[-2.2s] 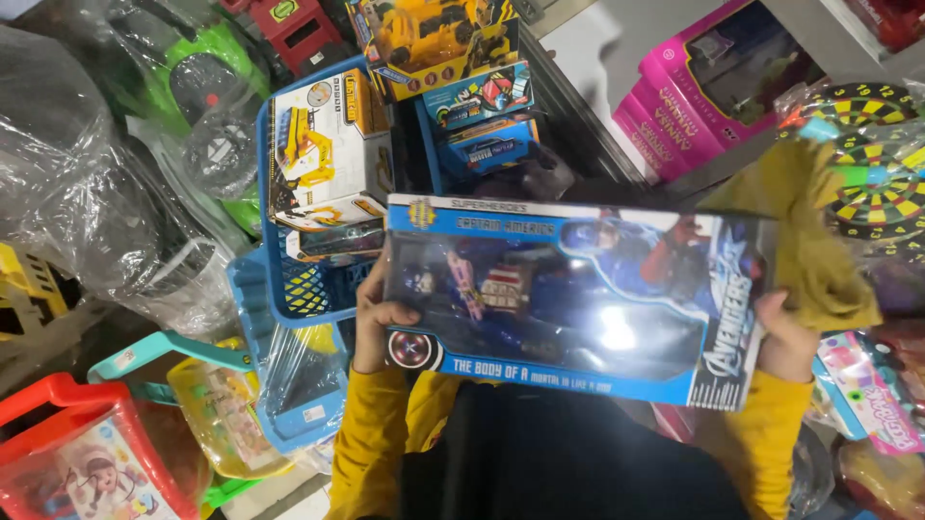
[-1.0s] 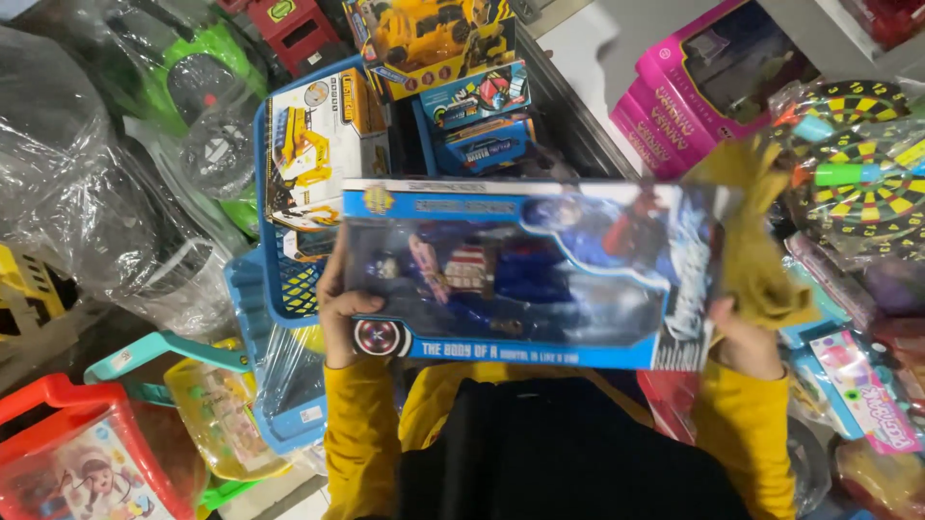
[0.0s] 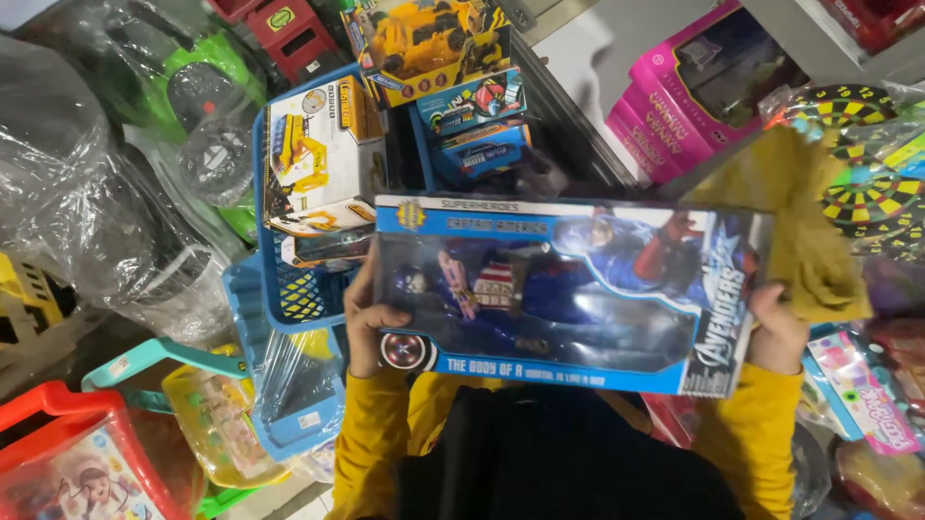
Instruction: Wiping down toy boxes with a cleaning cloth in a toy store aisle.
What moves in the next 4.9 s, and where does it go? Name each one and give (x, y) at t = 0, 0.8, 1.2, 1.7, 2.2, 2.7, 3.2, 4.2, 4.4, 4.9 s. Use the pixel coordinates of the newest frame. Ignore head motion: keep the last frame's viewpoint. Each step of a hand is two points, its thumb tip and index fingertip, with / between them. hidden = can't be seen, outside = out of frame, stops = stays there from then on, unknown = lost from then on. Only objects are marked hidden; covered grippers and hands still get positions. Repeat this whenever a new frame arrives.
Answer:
Captain America action figure box: (567, 295) (519, 242) (497, 221) (488, 228) (522, 267) (550, 300) (506, 249) (559, 247) (530, 225) (580, 246)
yellow cleaning cloth: (802, 231) (750, 290) (725, 288) (722, 282) (744, 282) (778, 244) (729, 282) (709, 103) (648, 184) (727, 113)
left hand: (388, 320)/(381, 231) (373, 313)/(352, 230) (365, 308)/(342, 226) (348, 319)/(331, 235) (367, 324)/(353, 242) (379, 332)/(372, 248) (365, 323)/(356, 246) (478, 296)/(464, 187) (458, 282)/(444, 185) (495, 309)/(480, 200)
right hand: (770, 292)/(744, 241) (710, 329)/(737, 248) (706, 326)/(722, 255) (697, 316)/(716, 249) (727, 319)/(728, 254) (751, 302)/(751, 247) (701, 325)/(714, 250) (672, 149)/(639, 149) (637, 205)/(623, 186) (680, 202)/(671, 178)

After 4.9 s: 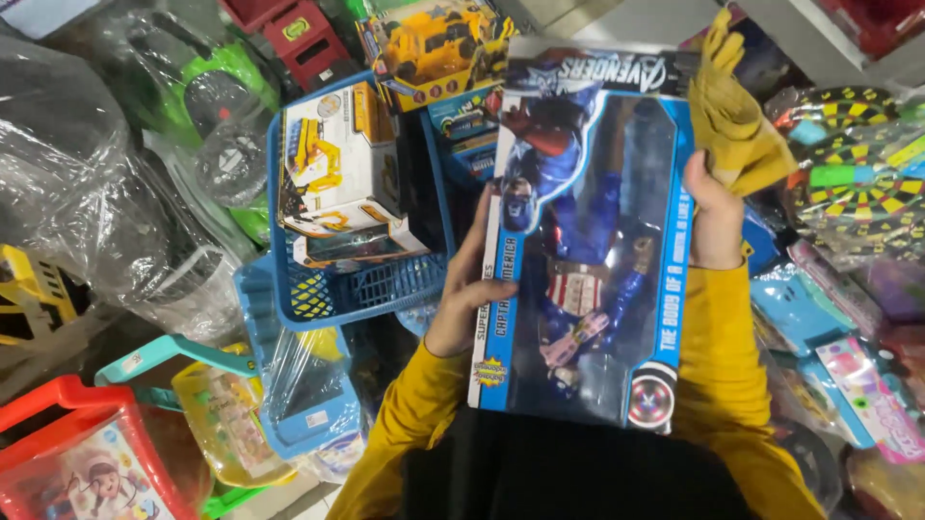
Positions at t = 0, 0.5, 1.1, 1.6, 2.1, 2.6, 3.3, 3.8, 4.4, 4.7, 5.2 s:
Captain America action figure box: (585, 238) (549, 205) (598, 233) (537, 200) (523, 212) (550, 232) (536, 210) (533, 208) (538, 222) (485, 182) (550, 221)
yellow cleaning cloth: (734, 116) (672, 205) (759, 132) (664, 186) (637, 244) (678, 221) (661, 280) (655, 278) (654, 277) (623, 307) (672, 203)
left hand: (500, 297)/(489, 192) (477, 294)/(465, 185) (494, 311)/(488, 195) (462, 285)/(456, 177) (461, 284)/(449, 184) (464, 300)/(454, 204) (469, 286)/(444, 186) (460, 286)/(443, 191) (467, 290)/(453, 192) (444, 265)/(419, 179) (472, 287)/(468, 193)
right hand: (687, 203)/(678, 180) (637, 237)/(674, 186) (696, 201)/(680, 181) (642, 219)/(647, 182) (605, 267)/(615, 224) (630, 279)/(614, 268) (630, 320)/(633, 279) (630, 323)/(621, 303) (642, 315)/(632, 284) (613, 325)/(620, 293) (647, 230)/(646, 209)

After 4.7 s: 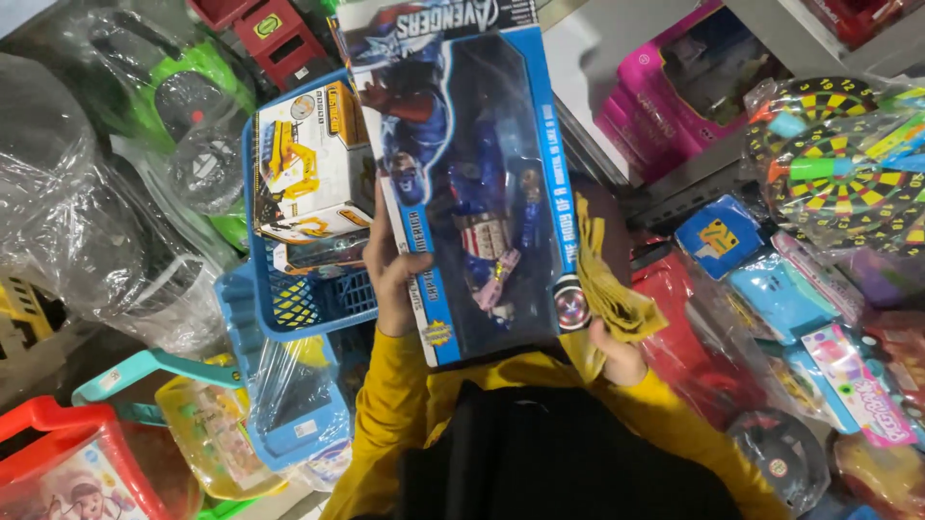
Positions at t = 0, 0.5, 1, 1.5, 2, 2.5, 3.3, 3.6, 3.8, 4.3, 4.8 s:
Captain America action figure box: (465, 176) (534, 214) (564, 239) (559, 227) (485, 180) (469, 159) (557, 248) (562, 269) (518, 216) (522, 244) (526, 230)
yellow cleaning cloth: (610, 296) (656, 190) (709, 155) (673, 251) (622, 302) (658, 256) (757, 206) (763, 210) (713, 251) (718, 273) (727, 250)
left hand: (427, 264)/(397, 175) (456, 284)/(449, 188) (474, 290)/(476, 194) (468, 282)/(467, 188) (440, 263)/(419, 173) (469, 265)/(378, 196) (396, 281)/(387, 200) (401, 301)/(395, 220) (381, 288)/(374, 210) (385, 300)/(363, 210) (390, 315)/(358, 221)
right hand: (601, 315)/(606, 282) (631, 218)/(630, 197) (649, 200)/(641, 186) (630, 287)/(626, 257) (598, 329)/(613, 269) (632, 290)/(641, 260) (732, 242)/(731, 217) (730, 253)/(727, 217) (695, 266)/(709, 223) (678, 301)/(707, 244) (694, 283)/(705, 239)

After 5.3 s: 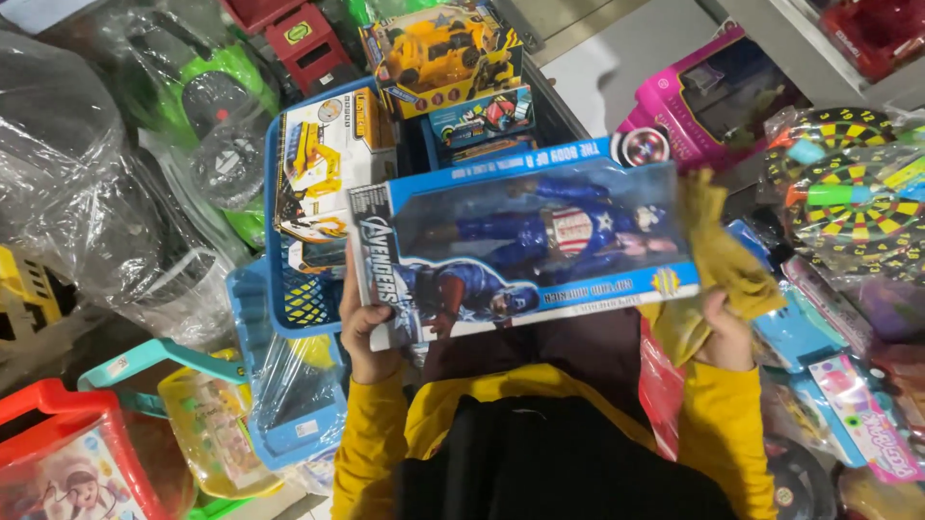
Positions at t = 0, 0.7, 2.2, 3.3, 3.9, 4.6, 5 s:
Captain America action figure box: (520, 243) (559, 282) (560, 300) (572, 317) (529, 279) (525, 272) (520, 273)
yellow cleaning cloth: (720, 267) (760, 249) (769, 255) (795, 269) (730, 315) (727, 304) (708, 299)
left hand: (378, 319)/(365, 235) (397, 329)/(394, 239) (384, 336)/(387, 248) (385, 345)/(393, 246) (368, 336)/(374, 243) stops
right hand: (722, 291)/(711, 256) (726, 292)/(717, 270) (741, 302)/(722, 271) (781, 331)/(761, 333) (756, 325)/(737, 320) (759, 318)/(741, 312) (710, 318)/(700, 295)

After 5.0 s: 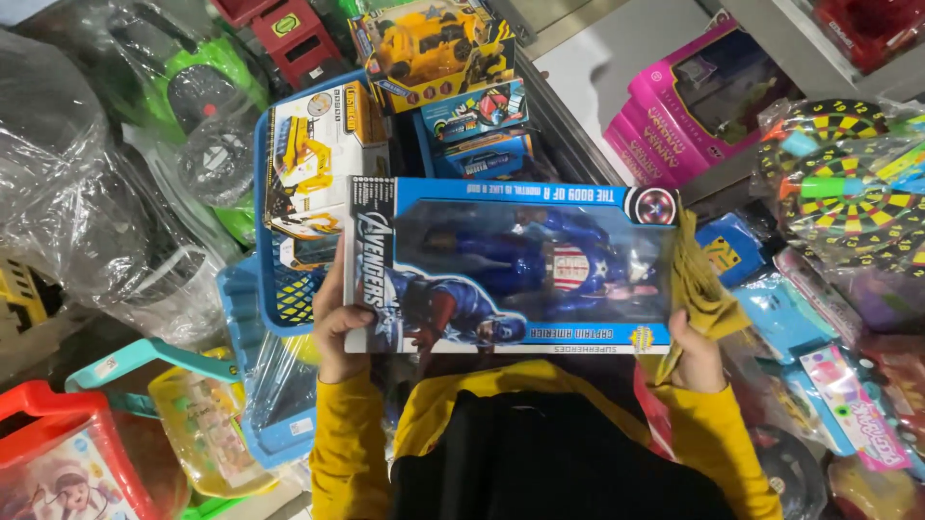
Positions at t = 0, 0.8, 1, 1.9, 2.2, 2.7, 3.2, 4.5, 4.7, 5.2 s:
Captain America action figure box: (513, 266) (562, 286) (579, 309) (584, 245) (581, 256) (601, 253) (628, 283) (611, 216) (598, 216) (576, 200)
yellow cleaning cloth: (699, 289) (765, 263) (762, 268) (744, 211) (725, 196) (559, 276) (530, 233) (494, 318) (496, 318) (504, 330)
left hand: (359, 328)/(358, 234) (391, 376)/(377, 237) (433, 306)/(403, 236) (430, 310)/(439, 268) (420, 311)/(428, 268) (428, 312)/(441, 264) (466, 312)/(473, 264) (399, 274)/(449, 254) (406, 278)/(455, 255) (413, 311)/(419, 252)
right hand: (702, 307)/(692, 285) (734, 296)/(707, 256) (744, 296)/(718, 256) (644, 275)/(652, 236) (622, 268)/(628, 217) (551, 303)/(558, 252) (521, 288)/(489, 221) (499, 363)/(438, 349) (507, 355)/(439, 360) (525, 383)/(464, 367)

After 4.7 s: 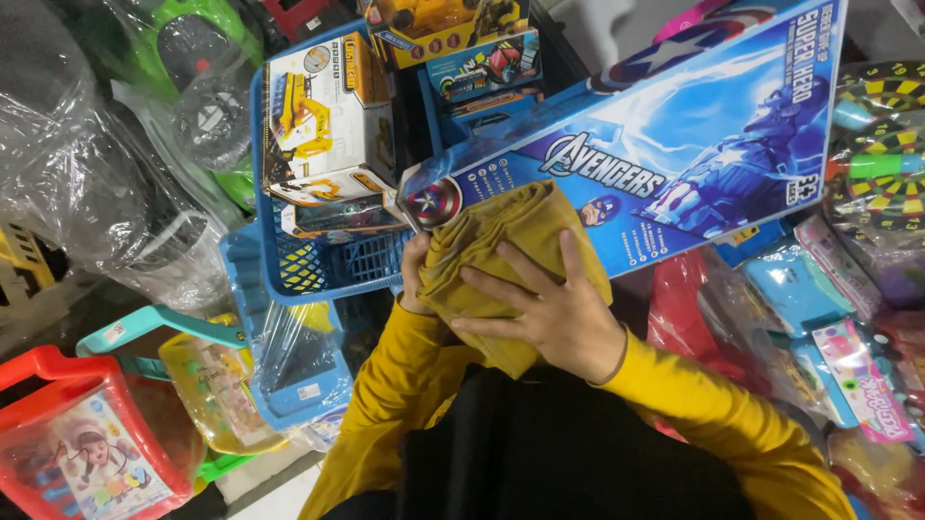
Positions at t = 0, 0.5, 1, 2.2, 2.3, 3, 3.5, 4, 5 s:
Captain America action figure box: (624, 166) (603, 147) (583, 177) (598, 203) (599, 212) (616, 203) (606, 154) (571, 184) (580, 235)
yellow cleaning cloth: (512, 274) (520, 286) (748, 161) (603, 195) (680, 137) (520, 251) (535, 261) (629, 230) (756, 148)
left hand: (416, 232)/(468, 207) (425, 266)/(430, 203) (392, 282)/(398, 213) (436, 257)/(424, 152) (438, 259)/(430, 155) (426, 254)/(429, 150) (425, 225)/(413, 132) (418, 242)/(399, 151) (420, 266)/(415, 162)
right hand: (522, 312)/(452, 316) (541, 341)/(479, 324) (673, 237)/(665, 184) (572, 269)/(549, 210) (588, 240)/(576, 153) (503, 333)/(476, 266) (512, 342)/(478, 297) (606, 298)/(588, 252) (652, 226)/(680, 154)

